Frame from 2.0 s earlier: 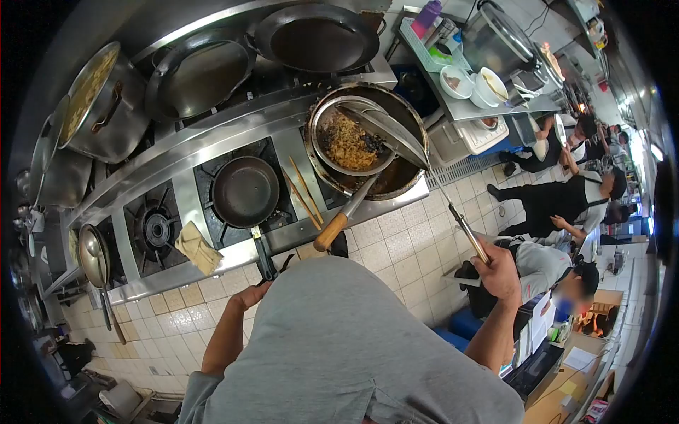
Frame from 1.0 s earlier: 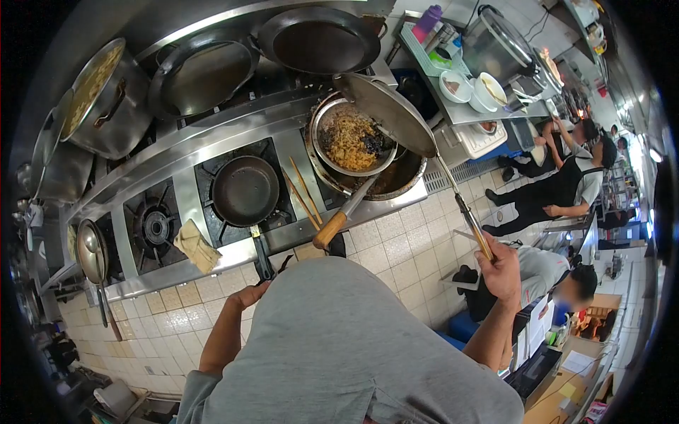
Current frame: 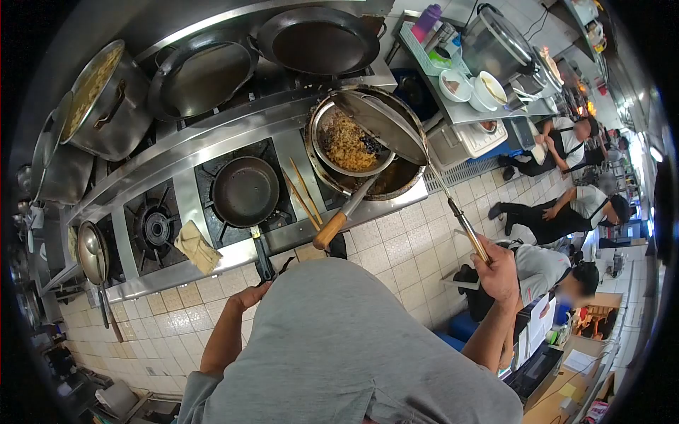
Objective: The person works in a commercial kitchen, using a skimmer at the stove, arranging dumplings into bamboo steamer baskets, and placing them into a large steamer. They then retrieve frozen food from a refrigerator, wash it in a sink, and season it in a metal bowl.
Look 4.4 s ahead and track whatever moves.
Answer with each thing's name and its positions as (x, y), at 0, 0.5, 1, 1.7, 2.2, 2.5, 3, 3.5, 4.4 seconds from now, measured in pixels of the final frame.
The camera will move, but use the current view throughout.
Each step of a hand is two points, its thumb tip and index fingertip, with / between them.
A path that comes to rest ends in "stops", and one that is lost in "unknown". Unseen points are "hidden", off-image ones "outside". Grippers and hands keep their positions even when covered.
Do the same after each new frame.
mesh skimmer with wooden handle: (401, 138) (403, 135) (408, 146) (379, 18) (370, 26) (371, 30) (361, 34) (332, 39) (321, 42)
right hand: (476, 256)/(479, 233) (478, 256)/(480, 233) (478, 263)/(480, 243) (420, 106)/(420, 95) (411, 88)/(412, 83) (413, 91)/(416, 89) (403, 100)/(407, 106) (365, 104)/(369, 110) (355, 104)/(354, 109)

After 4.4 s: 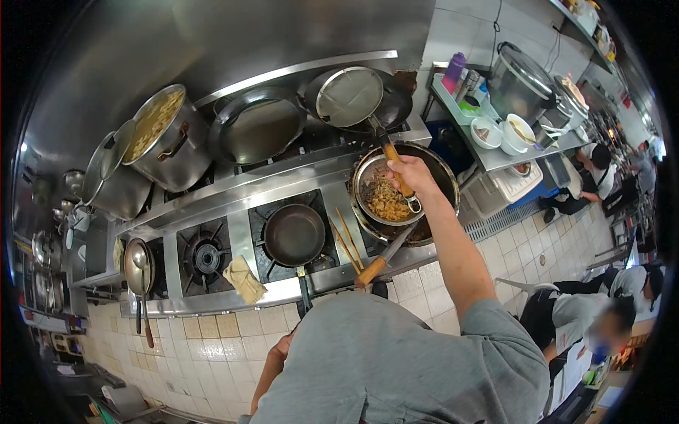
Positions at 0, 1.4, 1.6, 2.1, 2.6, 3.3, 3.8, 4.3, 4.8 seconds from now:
mesh skimmer with wooden handle: (358, 105) (445, 180) (442, 179) (441, 176) (437, 180) (437, 206) (446, 211) (462, 199) (451, 202)
left hand: (297, 325)/(305, 333) (305, 320)/(307, 322) stops
right hand: (389, 160)/(389, 164) (481, 275)/(486, 257) (481, 275)/(486, 257) (481, 275)/(487, 258) (473, 275)/(477, 265) (461, 299)/(465, 292) (460, 304)/(464, 299) (457, 293)/(458, 297) (459, 295)/(461, 298)

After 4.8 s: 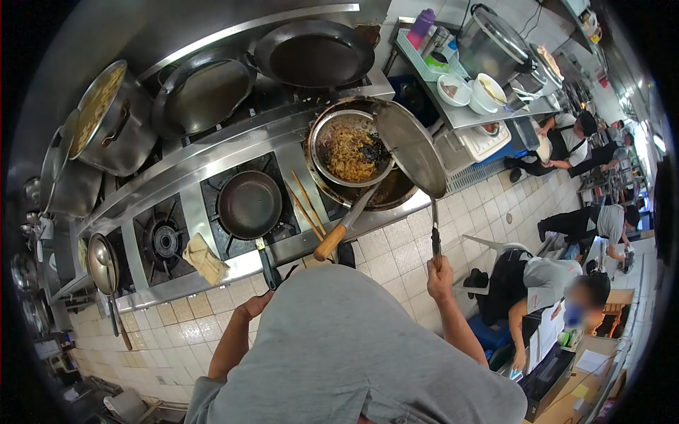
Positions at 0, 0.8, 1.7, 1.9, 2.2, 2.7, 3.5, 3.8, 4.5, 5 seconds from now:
mesh skimmer with wooden handle: (418, 161) (371, 38) (331, 38) (324, 42) (315, 51) (311, 54) (414, 106) (412, 154) stops
left hand: (270, 289)/(273, 301) (269, 294)/(271, 302) (262, 305)/(272, 307) (264, 303)/(272, 305) unknown
right hand: (430, 260)/(433, 263) (407, 137)/(416, 113) (367, 96)/(372, 82) (362, 100)/(363, 88) (358, 108)/(356, 93) (358, 118)/(353, 102) (451, 224)/(452, 198) (464, 267)/(469, 241) (451, 263)/(455, 243) (439, 257)/(442, 257)

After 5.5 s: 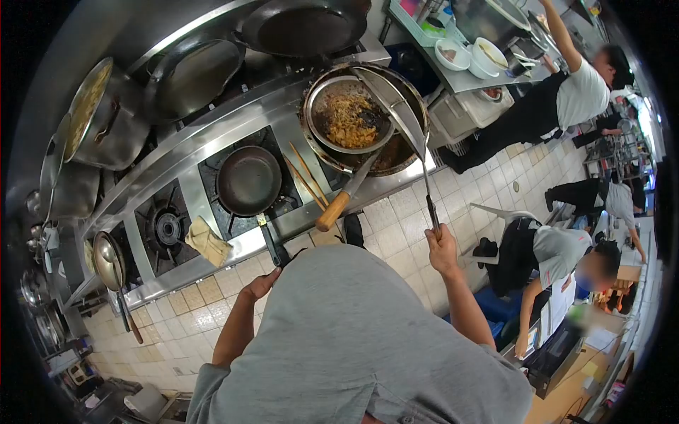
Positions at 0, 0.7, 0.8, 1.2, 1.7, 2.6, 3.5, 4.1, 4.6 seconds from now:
mesh skimmer with wooden handle: (406, 125) (406, 125) (409, 115) (378, 16) outside (296, 19) (324, 26) (361, 3) (333, 11)
right hand: (429, 228)/(434, 233) (425, 230)/(427, 235) (423, 225)/(424, 229) (407, 144)/(406, 133) (375, 51)/(379, 35) (350, 65)/(344, 53) (383, 92)/(375, 81) (401, 73)/(401, 58) (385, 61)/(382, 52)

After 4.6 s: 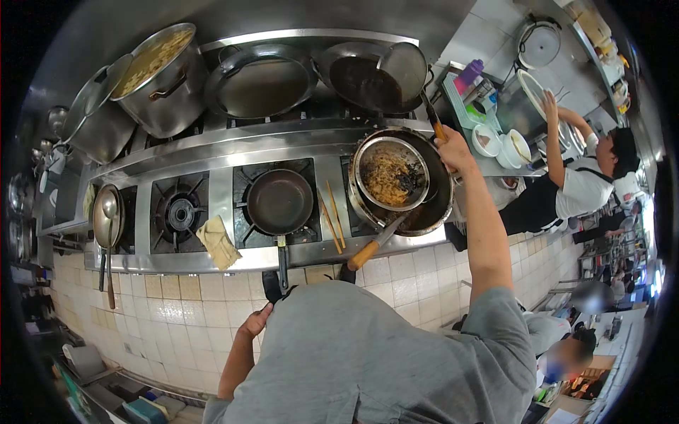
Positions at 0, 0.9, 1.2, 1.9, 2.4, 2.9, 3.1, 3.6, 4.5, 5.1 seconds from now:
mesh skimmer with wooden handle: (408, 79) (371, 83) (375, 84) (473, 152) (450, 196) (448, 194) (458, 192) (447, 197) (457, 181) (468, 162)
left hand: (268, 301)/(271, 313) (266, 301)/(269, 314) (267, 299)/(269, 310) (275, 294)/(268, 300) (279, 290)/(273, 296) (287, 286)/(276, 296) (287, 287)/(277, 297) (278, 290)/(270, 296) (276, 285)/(270, 296) (276, 291)/(269, 298)
right hand: (437, 138)/(436, 128) (405, 142)/(399, 136) (407, 146)/(401, 138) (486, 270)/(492, 247) (461, 301)/(468, 281) (456, 298)/(465, 279) (452, 296)/(457, 284) (452, 291)/(459, 284) (458, 275)/(464, 270) (458, 264)/(463, 260)

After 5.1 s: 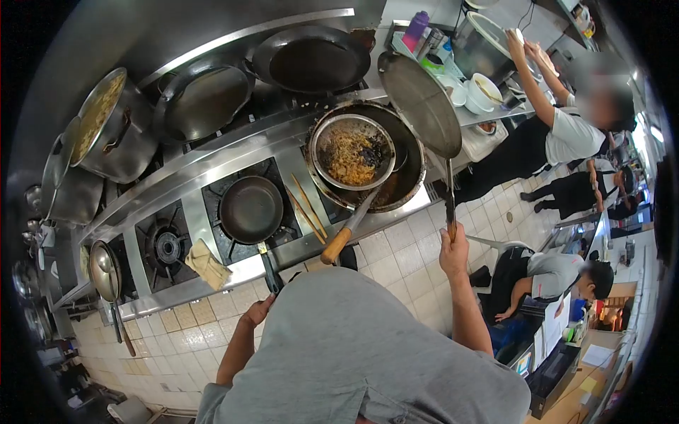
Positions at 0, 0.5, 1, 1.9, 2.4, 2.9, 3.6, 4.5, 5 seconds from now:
mesh skimmer with wooden handle: (429, 119) (391, 53) (348, 40) (309, 65) (333, 60) (352, 48) (314, 72) (360, 37) (317, 54)
left hand: (273, 296)/(271, 304) (268, 299)/(273, 309) (267, 305)/(272, 313) (268, 302)/(271, 310) (271, 289)/(270, 301) (266, 302)/(270, 311) (265, 304)/(270, 317) stops
right hand: (444, 228)/(448, 223) (410, 169)/(412, 154) (382, 92)/(383, 82) (360, 115)/(355, 113) (371, 122)/(366, 116) (384, 106)/(384, 97) (365, 116)/(361, 118) (380, 93)/(381, 81) (345, 98)/(345, 99)

